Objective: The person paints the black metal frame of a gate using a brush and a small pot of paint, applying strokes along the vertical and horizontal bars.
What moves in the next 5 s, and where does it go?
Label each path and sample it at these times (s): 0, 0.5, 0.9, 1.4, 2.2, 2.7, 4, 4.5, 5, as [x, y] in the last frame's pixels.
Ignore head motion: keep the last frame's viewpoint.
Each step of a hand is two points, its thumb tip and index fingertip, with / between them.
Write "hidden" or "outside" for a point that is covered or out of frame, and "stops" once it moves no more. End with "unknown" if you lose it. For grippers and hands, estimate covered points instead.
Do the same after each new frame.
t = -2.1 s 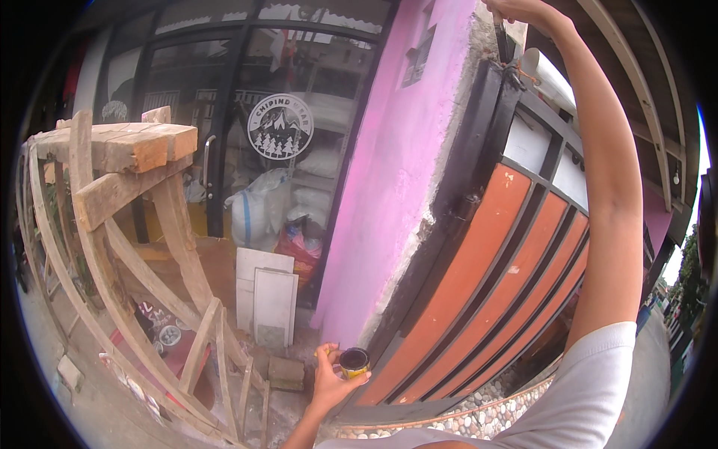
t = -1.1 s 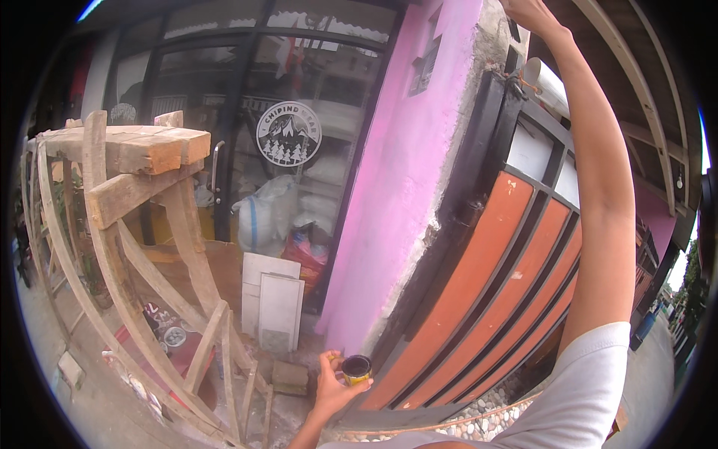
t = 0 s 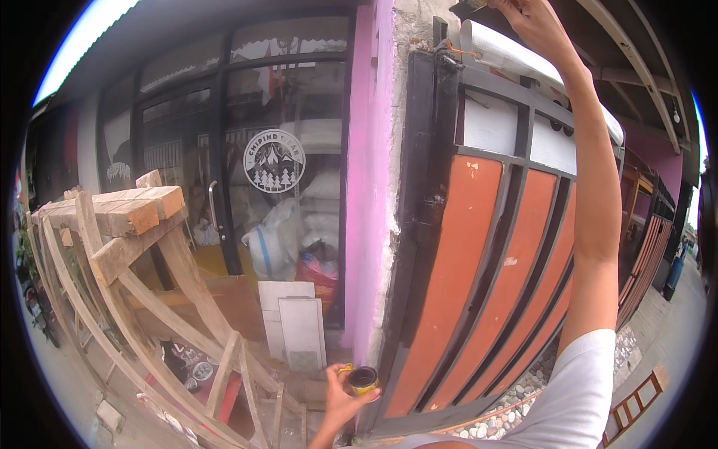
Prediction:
small yellow can of black paint: [362, 382] [358, 379] [363, 380] [369, 381] [370, 381] [365, 378] [349, 385] stops
orange-handled paintbrush: [472, 6] [459, 18] hidden hidden hidden hidden [459, 116] [454, 128] [475, 131]
left hand: [379, 391]/[345, 368] [375, 388]/[340, 367] [382, 387]/[344, 369] [388, 386]/[349, 371] [388, 385]/[349, 371] [385, 383]/[344, 367] [366, 393]/[331, 372] stops
right hand: outside outside outside/[480, 0] outside outside [555, 40]/[548, 42] [467, 121]/[456, 107] [464, 131]/[452, 117] [476, 135]/[466, 121]

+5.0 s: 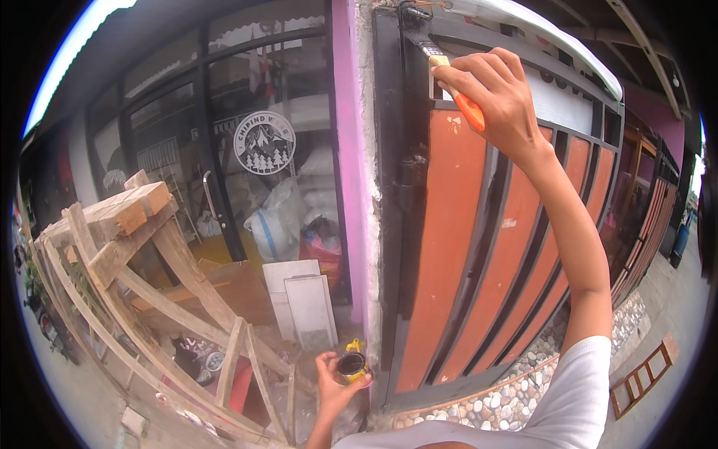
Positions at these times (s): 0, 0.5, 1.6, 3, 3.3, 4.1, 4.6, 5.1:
orange-handled paintbrush: [451, 82] [450, 96] [443, 57] [481, 58] [465, 141] [469, 150] [459, 116] [456, 125]
right hand: [454, 86]/[438, 71] [455, 96]/[444, 84] [449, 65]/[440, 53] [471, 70]/[466, 59] [466, 139]/[458, 132] [461, 158]/[456, 150] [448, 121]/[447, 119] [446, 129]/[446, 129]

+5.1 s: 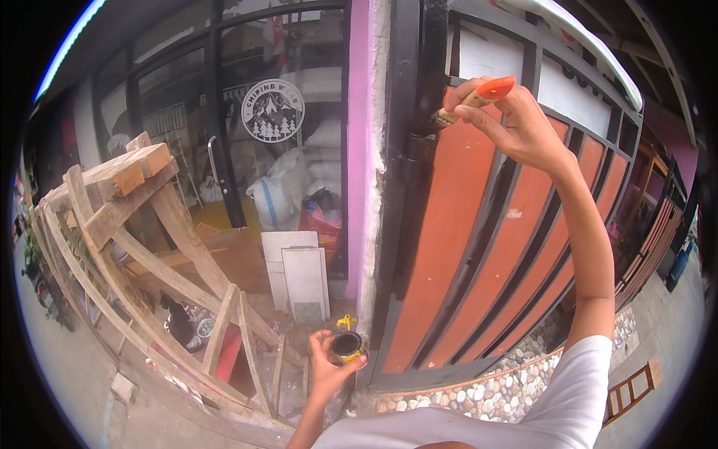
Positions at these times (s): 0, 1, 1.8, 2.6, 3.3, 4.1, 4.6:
small yellow can of black paint: [347, 347] [351, 349] [377, 353] [380, 358] [346, 405] [333, 398] [329, 395]
orange-handled paintbrush: [471, 103] [497, 107] [486, 172] [485, 200] [457, 295] [440, 285] [440, 289]
left hand: [364, 357]/[330, 333] [371, 358]/[333, 336] [397, 358]/[355, 341] [399, 363]/[359, 346] [362, 416]/[329, 387] [348, 410]/[316, 380] [346, 406]/[314, 376]
right hand: [460, 107]/[460, 106] [484, 114]/[481, 114] [477, 178]/[474, 173] [479, 200]/[478, 201] [453, 304]/[456, 294] [434, 286]/[434, 280] [434, 286]/[432, 282]

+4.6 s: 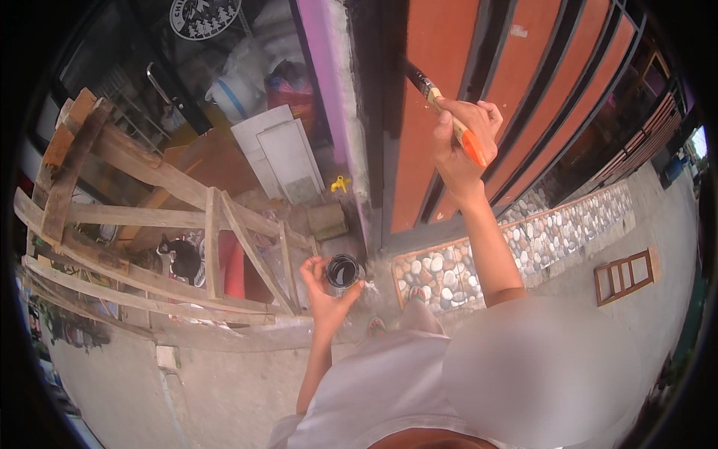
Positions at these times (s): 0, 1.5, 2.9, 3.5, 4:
small yellow can of black paint: [341, 274] [345, 274] [341, 293] stops
orange-handled paintbrush: [445, 111] [432, 139] [412, 181] [419, 163] [422, 162]
left hand: [362, 283]/[319, 256] [364, 282]/[322, 258] [359, 300]/[317, 278] stops
right hand: [437, 109]/[434, 104] [430, 136]/[430, 133] [415, 180]/[412, 175] [419, 166]/[413, 162] [420, 165]/[415, 160]

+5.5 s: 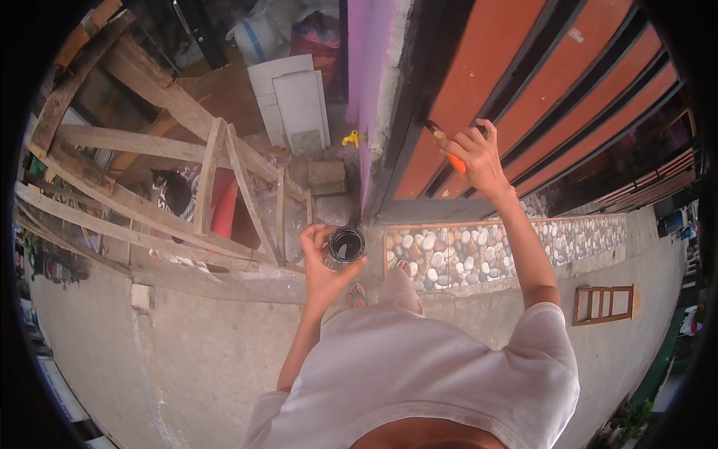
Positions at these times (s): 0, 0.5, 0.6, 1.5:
small yellow can of black paint: [346, 247] [348, 245] [346, 245] [357, 239]
orange-handled paintbrush: [445, 145] [465, 121] [467, 128] [446, 213]
right hand: [448, 150]/[444, 143] [457, 129]/[458, 122] [457, 132]/[459, 126] [437, 207]/[438, 206]

